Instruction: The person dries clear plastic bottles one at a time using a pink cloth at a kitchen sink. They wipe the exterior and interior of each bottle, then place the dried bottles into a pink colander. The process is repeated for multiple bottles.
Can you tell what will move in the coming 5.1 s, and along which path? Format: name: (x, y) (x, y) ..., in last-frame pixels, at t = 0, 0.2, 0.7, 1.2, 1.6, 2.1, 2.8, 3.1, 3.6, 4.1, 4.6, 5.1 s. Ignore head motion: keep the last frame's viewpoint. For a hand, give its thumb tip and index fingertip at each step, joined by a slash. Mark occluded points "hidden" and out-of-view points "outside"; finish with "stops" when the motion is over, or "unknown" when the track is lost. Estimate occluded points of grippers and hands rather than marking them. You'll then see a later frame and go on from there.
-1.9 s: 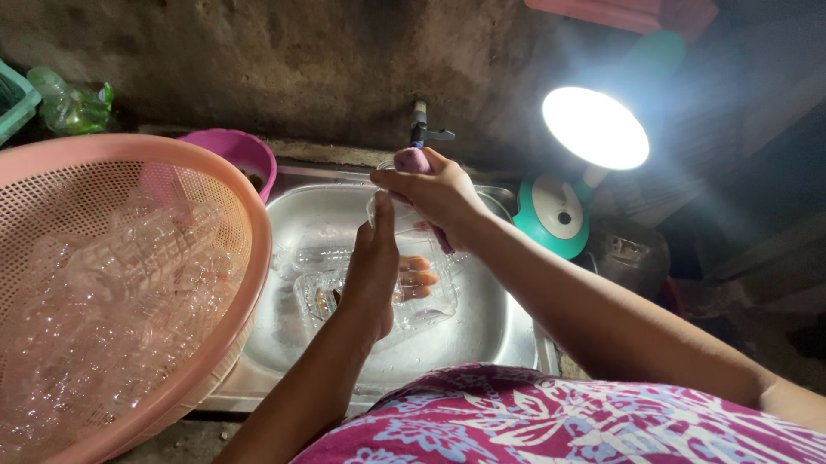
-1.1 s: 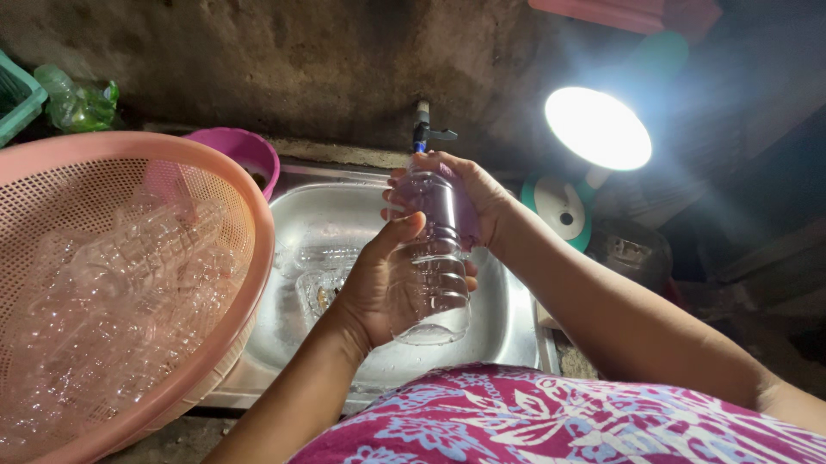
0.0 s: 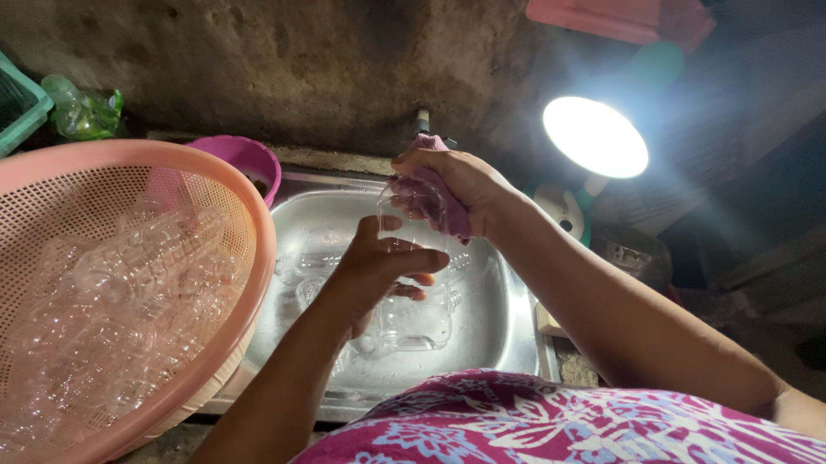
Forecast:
pink cloth: (439, 187) (442, 192) (434, 198) (415, 192) (386, 186) (335, 257) (384, 173) (399, 165) (422, 178) (427, 177) (413, 169) (425, 179)
clear plastic bottle: (413, 262) (412, 261) (400, 267) (390, 244) (365, 224) (335, 208) (371, 231) (386, 237) (405, 246) (394, 255) (392, 253) (401, 253)
left hand: (443, 258)/(399, 222) (418, 243)/(430, 231) (384, 240)/(412, 218) (379, 179)/(380, 198) (328, 158)/(347, 176) (294, 166)/(363, 194) (341, 164)/(369, 182) (352, 167)/(364, 185) (350, 170)/(409, 202) (346, 186)/(377, 211) (440, 254)/(364, 197) (396, 220)/(429, 227)
right hand: (401, 161)/(403, 163) (402, 154)/(398, 164) (399, 165)/(398, 172) (396, 143)/(392, 156) (354, 197)/(378, 159) (316, 284)/(306, 222) (348, 171)/(373, 133) (350, 150)/(368, 138) (391, 118)/(375, 137) (388, 144)/(381, 143) (373, 148)/(379, 143) (384, 143)/(378, 147)

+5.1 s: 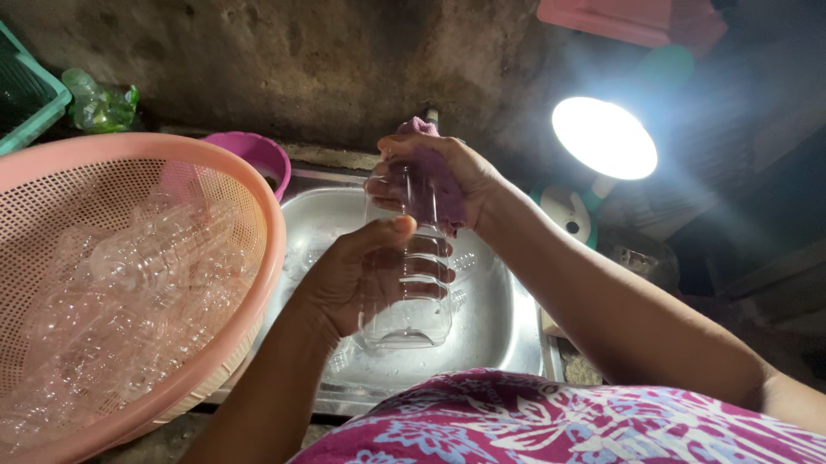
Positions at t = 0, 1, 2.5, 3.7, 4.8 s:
pink cloth: (432, 178) (424, 173) (342, 219) (364, 250) (434, 186)
clear plastic bottle: (407, 251) (398, 259) (360, 229) (353, 228) (401, 245)
left hand: (403, 219)/(435, 226) (426, 245)/(383, 209) (319, 173)/(359, 169) (345, 164)/(360, 182) (360, 171)/(409, 191)
right hand: (391, 141)/(385, 145) (383, 154)/(385, 150) (326, 217)/(326, 156) (362, 202)/(374, 160) (400, 109)/(366, 146)

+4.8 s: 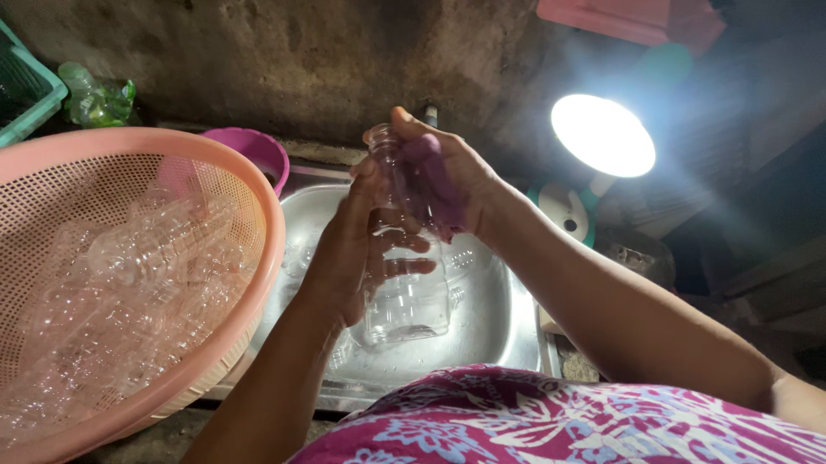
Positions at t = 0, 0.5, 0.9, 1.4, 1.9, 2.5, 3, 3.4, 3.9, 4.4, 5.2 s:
pink cloth: (435, 183) (445, 183) (436, 169) (449, 189) (440, 189) (397, 175) (343, 192) (359, 226) (374, 219) (383, 235) (426, 194)
clear plastic bottle: (401, 242) (404, 248) (395, 234) (402, 249) (402, 240) (375, 224) (343, 205) (346, 206) (351, 184) (338, 180) (193, 218)
left hand: (361, 168)/(409, 188) (379, 170)/(396, 196) (450, 218)/(381, 165) (396, 187)/(408, 203) (404, 173)/(403, 177) (345, 145)/(371, 162) (321, 146)/(366, 119) (304, 169)/(357, 179) (306, 155)/(367, 191) (277, 141)/(324, 179) (226, 239)/(125, 178)
right hand: (401, 105)/(366, 143) (409, 144)/(392, 138) (402, 136)/(400, 137) (410, 140)/(398, 148) (424, 113)/(400, 157) (378, 144)/(383, 129) (310, 230)/(317, 137) (349, 256)/(329, 181) (379, 228)/(347, 183) (354, 229)/(370, 219) (436, 129)/(394, 155)

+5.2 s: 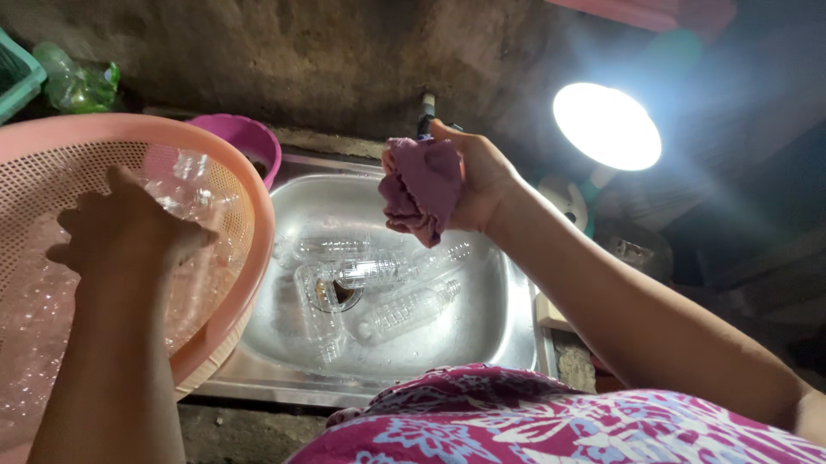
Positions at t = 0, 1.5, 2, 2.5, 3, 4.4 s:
pink cloth: (422, 187) (400, 219) (393, 220) (409, 149) (390, 152) (386, 153)
clear plastic bottle: (432, 264) (393, 274) (387, 271) (414, 191) (402, 180) (364, 145)
left hand: (215, 234)/(108, 171) (369, 276)/(355, 288) (366, 272)/(353, 276) (378, 154)/(371, 144) (328, 103)/(322, 97) (349, 113)/(373, 147)
right hand: (432, 119)/(389, 146) (404, 166)/(370, 185) (394, 167)/(364, 188) (427, 122)/(419, 104) (406, 103)/(370, 119) (382, 159)/(386, 118)

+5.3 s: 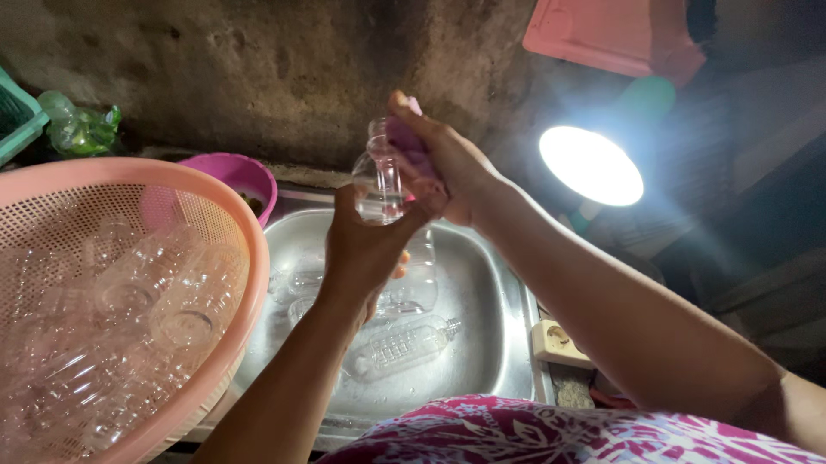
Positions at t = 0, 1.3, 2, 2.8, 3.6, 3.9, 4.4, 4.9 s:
pink cloth: (413, 152) (425, 174) (422, 164) (389, 182) (381, 229) (396, 250) (397, 184) (418, 188)
clear plastic bottle: (395, 226) (406, 261) (401, 264) (377, 232) (361, 215) (362, 213) (363, 215) (425, 235)
left hand: (436, 202)/(378, 194) (437, 260)/(391, 218) (368, 227)/(435, 230) (356, 174)/(383, 193) (331, 178)/(372, 180) (323, 185)/(362, 197) (367, 184)/(321, 189) (400, 205)/(399, 204)
right hand: (394, 100)/(378, 134) (399, 150)/(400, 157) (412, 137)/(401, 158) (380, 175)/(380, 158) (380, 265)/(377, 196) (393, 253)/(379, 215) (383, 178)/(385, 163) (427, 120)/(384, 154)

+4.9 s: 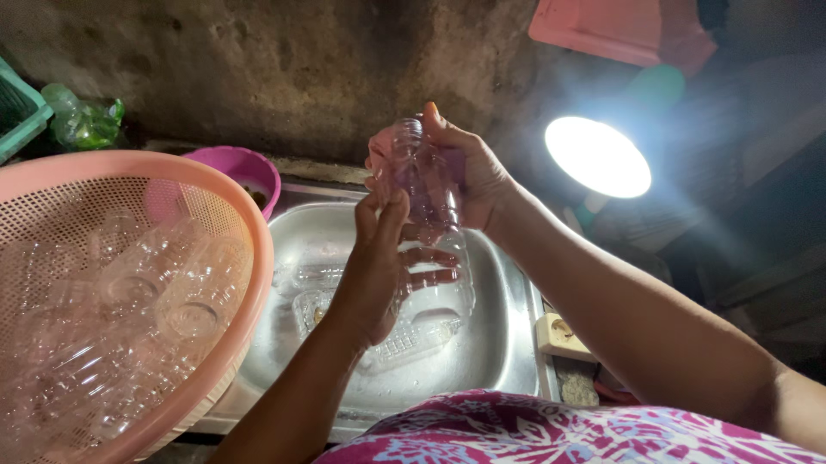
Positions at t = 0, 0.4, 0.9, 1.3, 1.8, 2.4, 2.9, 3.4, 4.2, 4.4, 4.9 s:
pink cloth: (419, 178) (432, 167) (438, 172) (432, 174) (446, 140) (454, 173) (412, 200) (379, 199) (434, 210) (430, 237) (424, 264)
clear plastic bottle: (426, 226) (407, 251) (412, 249) (414, 249) (413, 249) (417, 258) (370, 206) (371, 199) (402, 203) (391, 199) (386, 162)
left hand: (400, 195)/(401, 194) (394, 211)/(386, 198) (436, 238)/(435, 228) (379, 222)/(448, 235) (449, 250)/(386, 216) (453, 259)/(403, 225) (395, 171)/(359, 188) (351, 149)/(390, 178) (400, 147)/(364, 172) (389, 152)/(357, 174) (400, 136)/(335, 127)
right hand: (429, 108)/(385, 143) (404, 147)/(400, 149) (413, 141)/(409, 146) (417, 140)/(410, 155) (410, 152)/(429, 150) (429, 138)/(443, 149) (407, 150)/(391, 165) (380, 213)/(375, 163) (442, 151)/(419, 176) (438, 177)/(413, 199) (431, 202)/(398, 220)

